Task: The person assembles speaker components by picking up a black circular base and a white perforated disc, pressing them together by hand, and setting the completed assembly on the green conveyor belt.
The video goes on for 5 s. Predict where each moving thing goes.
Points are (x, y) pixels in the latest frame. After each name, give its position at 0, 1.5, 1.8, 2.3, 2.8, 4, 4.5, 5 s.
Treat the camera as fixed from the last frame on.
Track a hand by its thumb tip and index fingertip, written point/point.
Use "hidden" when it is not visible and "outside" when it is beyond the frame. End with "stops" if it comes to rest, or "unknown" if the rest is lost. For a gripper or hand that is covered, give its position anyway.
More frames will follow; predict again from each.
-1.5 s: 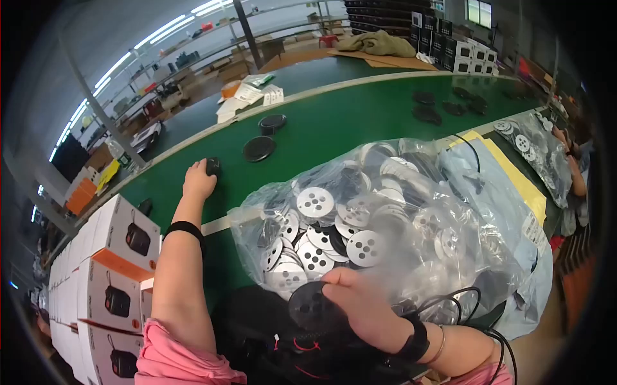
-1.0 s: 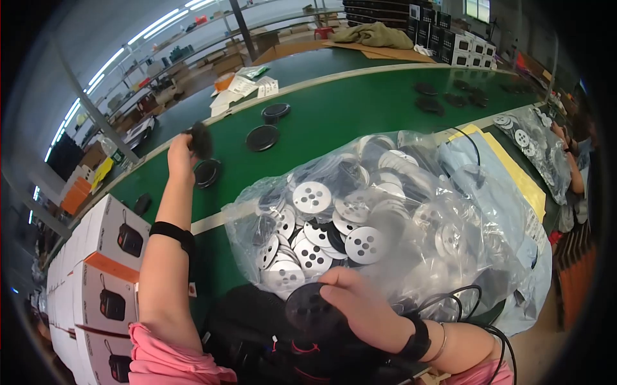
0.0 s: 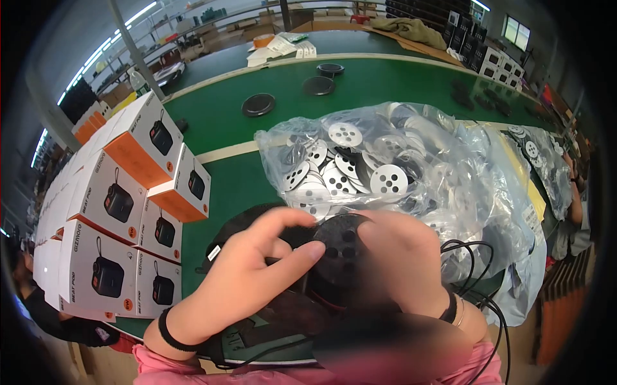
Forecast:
black circular base: (330, 287) (310, 242) (315, 235) (315, 247) (318, 273) (321, 259) (326, 252) (333, 248)
black perforated disc: (341, 248) (330, 249) (333, 250) (333, 260) (333, 286) (329, 267) (333, 258) (338, 254)
left hand: (310, 247)/(306, 243) (288, 256)/(301, 221) (307, 268)/(305, 224) (294, 279)/(304, 233) (304, 303)/(305, 267) (313, 284)/(322, 256) (318, 278)/(322, 250) (302, 238)/(328, 232)
right hand: (364, 235)/(352, 216) (361, 259)/(352, 239) (353, 271)/(346, 253) (362, 282)/(351, 266) (365, 293)/(354, 281) (348, 271)/(360, 259) (351, 264)/(367, 255) (348, 248)/(360, 239)

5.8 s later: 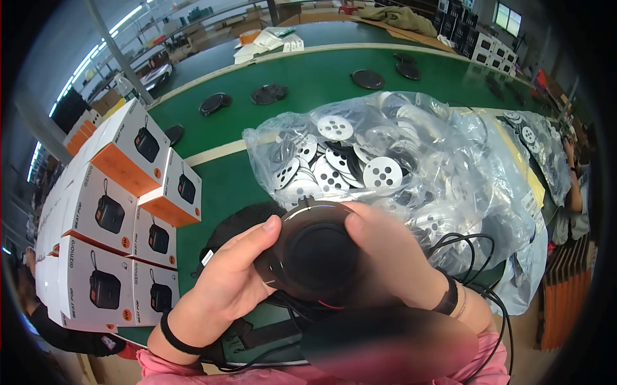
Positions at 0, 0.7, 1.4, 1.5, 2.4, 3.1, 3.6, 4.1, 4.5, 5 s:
black circular base: (313, 250) (203, 39) (241, 95) (366, 79) stops
black perforated disc: (320, 255) (207, 34) (241, 93) (366, 76) stops
left hand: (270, 216)/(309, 221) (180, 53)/(183, 55) (267, 115)/(248, 104) (285, 112)/(275, 101) (225, 266)/(244, 279) (257, 212)/(261, 222) (274, 220)/(275, 225) (291, 246)/(294, 237) (281, 222)/(293, 221) (225, 21)/(233, 24)
right hand: (343, 233)/(328, 206) (337, 247)/(323, 220) (335, 252)/(321, 227) (335, 252)/(320, 228) (332, 251)/(319, 230) (336, 248)/(321, 229) (335, 249)/(321, 228) (335, 250)/(320, 229) stops

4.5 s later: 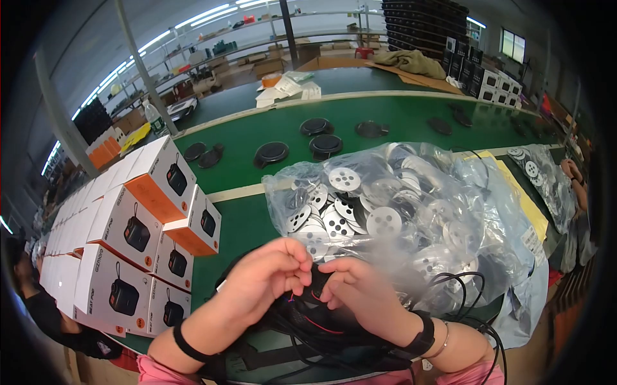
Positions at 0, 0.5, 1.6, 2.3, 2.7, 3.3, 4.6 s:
black circular base: (211, 156) (211, 156) (256, 151) (283, 331) (317, 348) (322, 345) (325, 344)
black perforated disc with white backing: (384, 223) (384, 223) (384, 223) (384, 209) (335, 266) (328, 271) (326, 270)
left hand: (291, 259)/(300, 258) (252, 82)/(259, 83) (257, 164)/(249, 158) (318, 238)/(327, 240) (328, 302)/(323, 255) (322, 303)/(320, 256) (321, 304)/(313, 255)
right hand: (333, 285)/(322, 272) (335, 287)/(324, 271) (347, 278)/(339, 249) (396, 212)/(399, 196) (351, 264)/(359, 253) (330, 292)/(332, 282) (334, 291)/(331, 283)

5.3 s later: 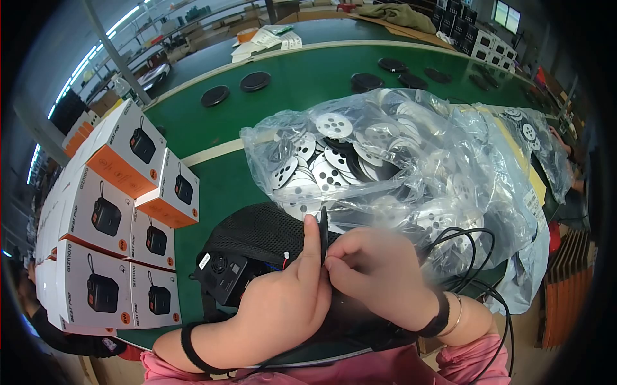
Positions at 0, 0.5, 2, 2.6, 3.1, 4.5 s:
black circular base: (333, 322) (275, 299) (261, 229) (302, 263) (297, 259) (303, 285)
black perforated disc with white backing: (324, 239) (287, 230) (387, 220) (342, 271) (320, 270) (321, 298)
white perforated backing paper: (336, 241) (344, 250) (308, 248) stops
left hand: (315, 283)/(304, 219) (254, 226)/(267, 221) (237, 218)/(265, 187) (275, 237)/(297, 214) (276, 265)/(304, 225) (318, 308)/(326, 271)
right hand: (332, 266)/(331, 258) (362, 270)/(355, 254) (422, 200)/(408, 183) (383, 244)/(365, 239) (357, 270)/(350, 238) (371, 303)/(348, 287)

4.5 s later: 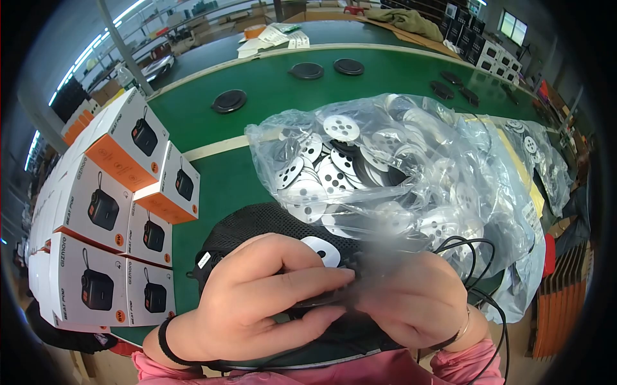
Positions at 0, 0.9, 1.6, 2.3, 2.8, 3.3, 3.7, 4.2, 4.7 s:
black circular base: (326, 294) (331, 296) (330, 269) (316, 253) (189, 26) (226, 117) (237, 106) stops
black perforated disc with white backing: (339, 305) (338, 306) (335, 276) (321, 258) (189, 16) (226, 114) (237, 103) stops
left hand: (328, 314)/(340, 277) (326, 311)/(341, 284) (316, 292)/(336, 269) (270, 221)/(305, 220) (154, 43)/(174, 42) (214, 113)/(214, 115) (317, 160)/(312, 134) (318, 278)/(329, 253) (315, 285)/(332, 262)
right hand: (379, 309)/(360, 293) (373, 309)/(363, 294) (356, 282)/(367, 270) (346, 286)/(329, 222) (342, 264)/(329, 229) (346, 269)/(327, 244) (328, 285)/(326, 251) (398, 367)/(388, 364) (428, 340)/(422, 339)

